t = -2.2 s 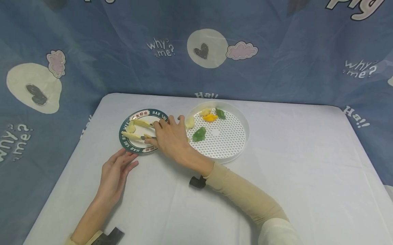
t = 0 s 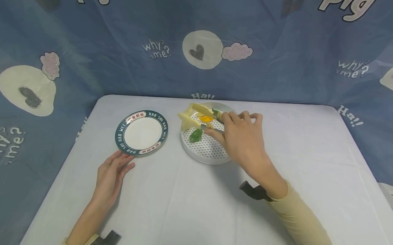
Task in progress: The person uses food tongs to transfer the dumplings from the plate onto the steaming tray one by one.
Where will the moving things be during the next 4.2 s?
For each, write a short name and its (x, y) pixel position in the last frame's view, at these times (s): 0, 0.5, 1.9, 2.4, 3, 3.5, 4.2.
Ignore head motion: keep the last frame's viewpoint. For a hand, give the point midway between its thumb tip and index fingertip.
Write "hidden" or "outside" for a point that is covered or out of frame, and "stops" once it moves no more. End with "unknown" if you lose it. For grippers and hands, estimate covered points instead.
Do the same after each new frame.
yellow-tipped food tongs: (210, 122) (211, 122) (177, 139) (169, 145) (169, 155) stops
pale cream dumpling: (190, 113) (204, 127) stops
right hand: (207, 126) (208, 125) (176, 143) (167, 149) (168, 160) (165, 162) (164, 160)

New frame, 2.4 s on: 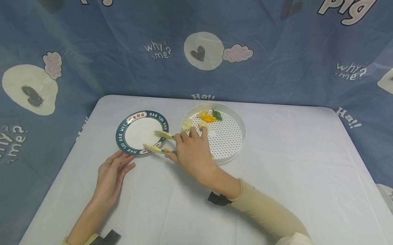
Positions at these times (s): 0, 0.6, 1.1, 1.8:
yellow-tipped food tongs: (170, 145) (169, 155) stops
right hand: (168, 149) (169, 160) (165, 162) (165, 160)

